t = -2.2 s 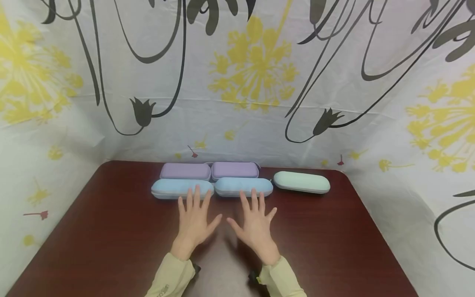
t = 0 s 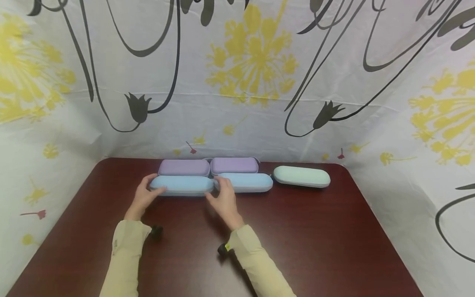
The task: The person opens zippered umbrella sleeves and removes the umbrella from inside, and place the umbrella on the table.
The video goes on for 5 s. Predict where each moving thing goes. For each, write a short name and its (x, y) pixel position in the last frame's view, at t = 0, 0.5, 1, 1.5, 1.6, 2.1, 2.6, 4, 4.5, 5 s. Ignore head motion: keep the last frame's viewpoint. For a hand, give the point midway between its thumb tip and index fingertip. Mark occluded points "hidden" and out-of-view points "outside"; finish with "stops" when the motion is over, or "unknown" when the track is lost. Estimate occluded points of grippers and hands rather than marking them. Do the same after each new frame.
light blue zippered umbrella case: (182, 186) (182, 188) (181, 195) (181, 204) (181, 206) (185, 213) (200, 218) (233, 228) stops
left hand: (164, 181) (168, 190) (166, 198) (165, 208) (165, 210) (169, 217) (184, 219) (215, 227) (215, 230) (215, 232)
right hand: (215, 185) (216, 189) (218, 195) (220, 198) (221, 198) (229, 204) (241, 213) (269, 221) (262, 215) (259, 215)

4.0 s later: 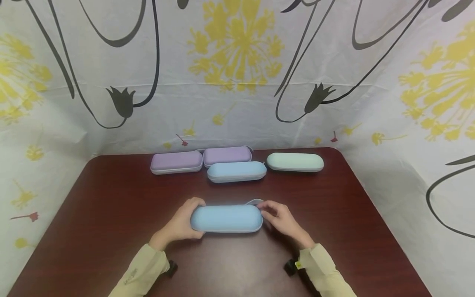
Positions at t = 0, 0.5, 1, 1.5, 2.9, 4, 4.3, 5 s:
right hand: (263, 210) (256, 204) (253, 205) (253, 205) (268, 214) (269, 228) (267, 230) (266, 226)

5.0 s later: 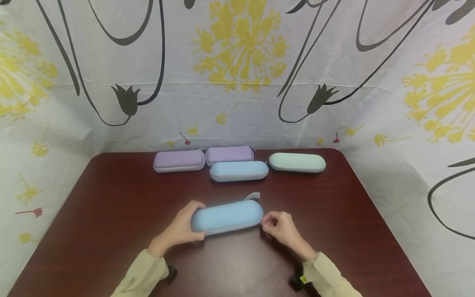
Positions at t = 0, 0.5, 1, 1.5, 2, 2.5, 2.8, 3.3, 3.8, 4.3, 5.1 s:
light blue zippered umbrella case: (227, 218) (226, 218) (227, 218) (228, 221) (229, 222) (230, 223) (229, 225) (228, 226) (231, 230) stops
left hand: (209, 221) (208, 222) (208, 227) (212, 234) (215, 239) (219, 246) (223, 247) (224, 252) (233, 263) (235, 262) (232, 202)
right hand: (268, 225) (266, 226) (263, 225) (259, 224) (253, 226) (251, 227) (251, 226) (251, 226) (251, 225) (253, 232) (252, 233)

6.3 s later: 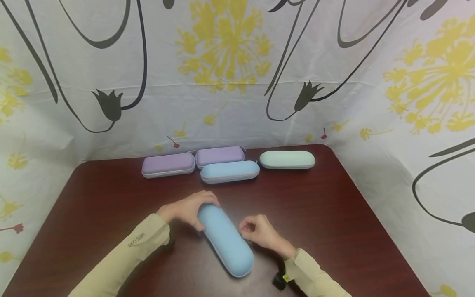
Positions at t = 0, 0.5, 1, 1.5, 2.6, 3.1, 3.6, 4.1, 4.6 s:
light blue zippered umbrella case: (225, 239) (227, 238) (229, 236) (229, 232) (231, 225) stops
left hand: (217, 218) (216, 220) (215, 221) (214, 222) (214, 221) (213, 221) (209, 224) stops
right hand: (245, 232) (251, 234) (259, 233) (266, 230) (276, 231) (272, 236) (272, 236) (266, 239) (259, 241)

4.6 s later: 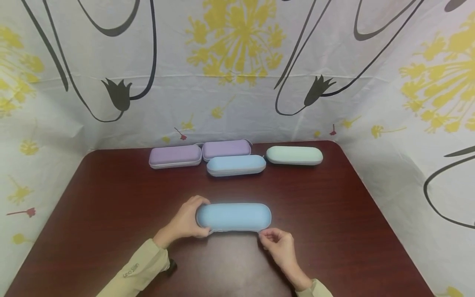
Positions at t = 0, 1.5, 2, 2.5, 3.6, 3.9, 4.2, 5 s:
right hand: (264, 236) (240, 237) (233, 236) (233, 238) (263, 217) (262, 223) (260, 234) (239, 250)

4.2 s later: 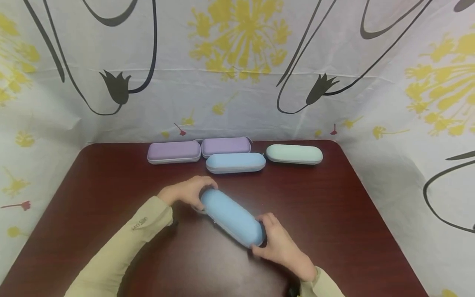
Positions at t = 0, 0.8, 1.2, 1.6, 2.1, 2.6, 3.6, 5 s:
light blue zippered umbrella case: (231, 218) (225, 220) (223, 220) (221, 220) (220, 219) (219, 219) stops
left hand: (214, 198) (224, 189) (222, 187) (218, 194) (219, 213) stops
right hand: (259, 233) (237, 249) (241, 235) (240, 222) (235, 222) (232, 223) (233, 215) (225, 210)

